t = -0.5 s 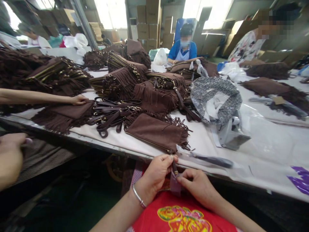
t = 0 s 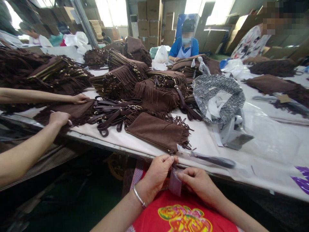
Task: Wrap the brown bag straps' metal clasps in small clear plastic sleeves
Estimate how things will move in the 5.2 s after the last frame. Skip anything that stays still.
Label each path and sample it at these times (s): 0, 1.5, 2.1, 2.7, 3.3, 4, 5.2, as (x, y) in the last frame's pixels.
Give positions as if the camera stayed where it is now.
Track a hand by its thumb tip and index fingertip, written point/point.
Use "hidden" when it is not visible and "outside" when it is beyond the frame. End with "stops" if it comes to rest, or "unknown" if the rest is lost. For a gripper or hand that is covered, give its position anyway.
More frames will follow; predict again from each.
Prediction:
small translucent plastic sleeve: (175, 182) (168, 168) (162, 163) (162, 163) (161, 164) (157, 167) (166, 158)
left hand: (177, 158)/(179, 162) (169, 158)/(169, 167) (165, 163)/(165, 165) (162, 164)/(164, 164) (160, 165)/(164, 166) (153, 170)/(157, 167) (165, 159)/(164, 164)
right hand: (177, 174)/(182, 184) (172, 161)/(174, 174) (171, 160)/(168, 159) (170, 162)/(166, 162) (168, 160)/(164, 159) (164, 162)/(166, 164) (173, 152)/(170, 153)

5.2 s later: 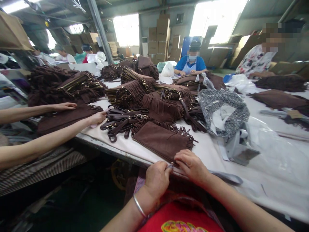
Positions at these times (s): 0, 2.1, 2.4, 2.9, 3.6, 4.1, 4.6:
right hand: (177, 161)/(174, 162) (249, 157)/(253, 164) (227, 164)/(231, 174) (171, 164)/(176, 175) (171, 167)/(169, 172) (171, 166)/(177, 175) (171, 167)/(176, 175)

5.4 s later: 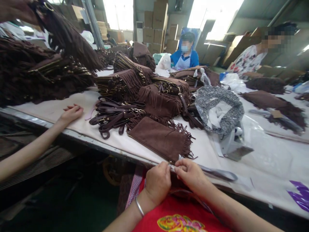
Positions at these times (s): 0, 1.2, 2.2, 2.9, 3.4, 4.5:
brown fringed pouch with strap: (159, 138) (163, 140) (160, 143) (160, 143) (161, 143) (164, 143)
small translucent plastic sleeve: (171, 168) (171, 171) (171, 173) (171, 174) (170, 176) (168, 179)
left hand: (167, 167)/(168, 172) (169, 169)/(169, 175) (173, 173)/(174, 181) (173, 174)/(172, 182) unknown
right hand: (175, 168)/(175, 168) (178, 171)/(176, 175) (175, 171)/(174, 178) (172, 167)/(170, 171) (173, 168)/(168, 173) (181, 187)/(177, 188)

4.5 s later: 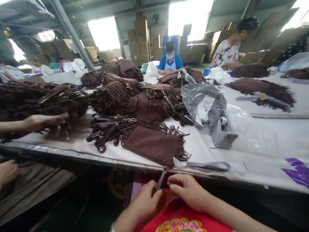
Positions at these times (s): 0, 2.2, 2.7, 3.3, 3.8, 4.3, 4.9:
brown fringed pouch with strap: (148, 108) (155, 104) (154, 104) (157, 117) (159, 124) (161, 131) (161, 131)
left hand: (161, 186)/(160, 190) (166, 89)/(162, 93) (155, 82)/(157, 87) (170, 152)/(170, 157) (157, 145)/(158, 145) (156, 157)/(157, 158) (159, 168)/(161, 172)

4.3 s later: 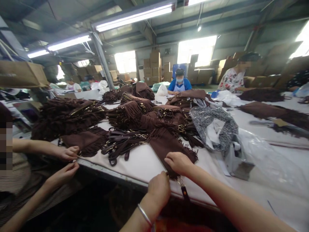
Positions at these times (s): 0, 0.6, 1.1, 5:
brown fringed pouch with strap: (171, 150) (171, 149) (153, 140) hidden
left hand: (167, 177)/(166, 179) (169, 190)/(171, 195) (166, 169)/(167, 173) unknown
right hand: (168, 161)/(169, 162) (163, 159)/(163, 159) (157, 148)/(157, 146) (217, 138)/(218, 138)

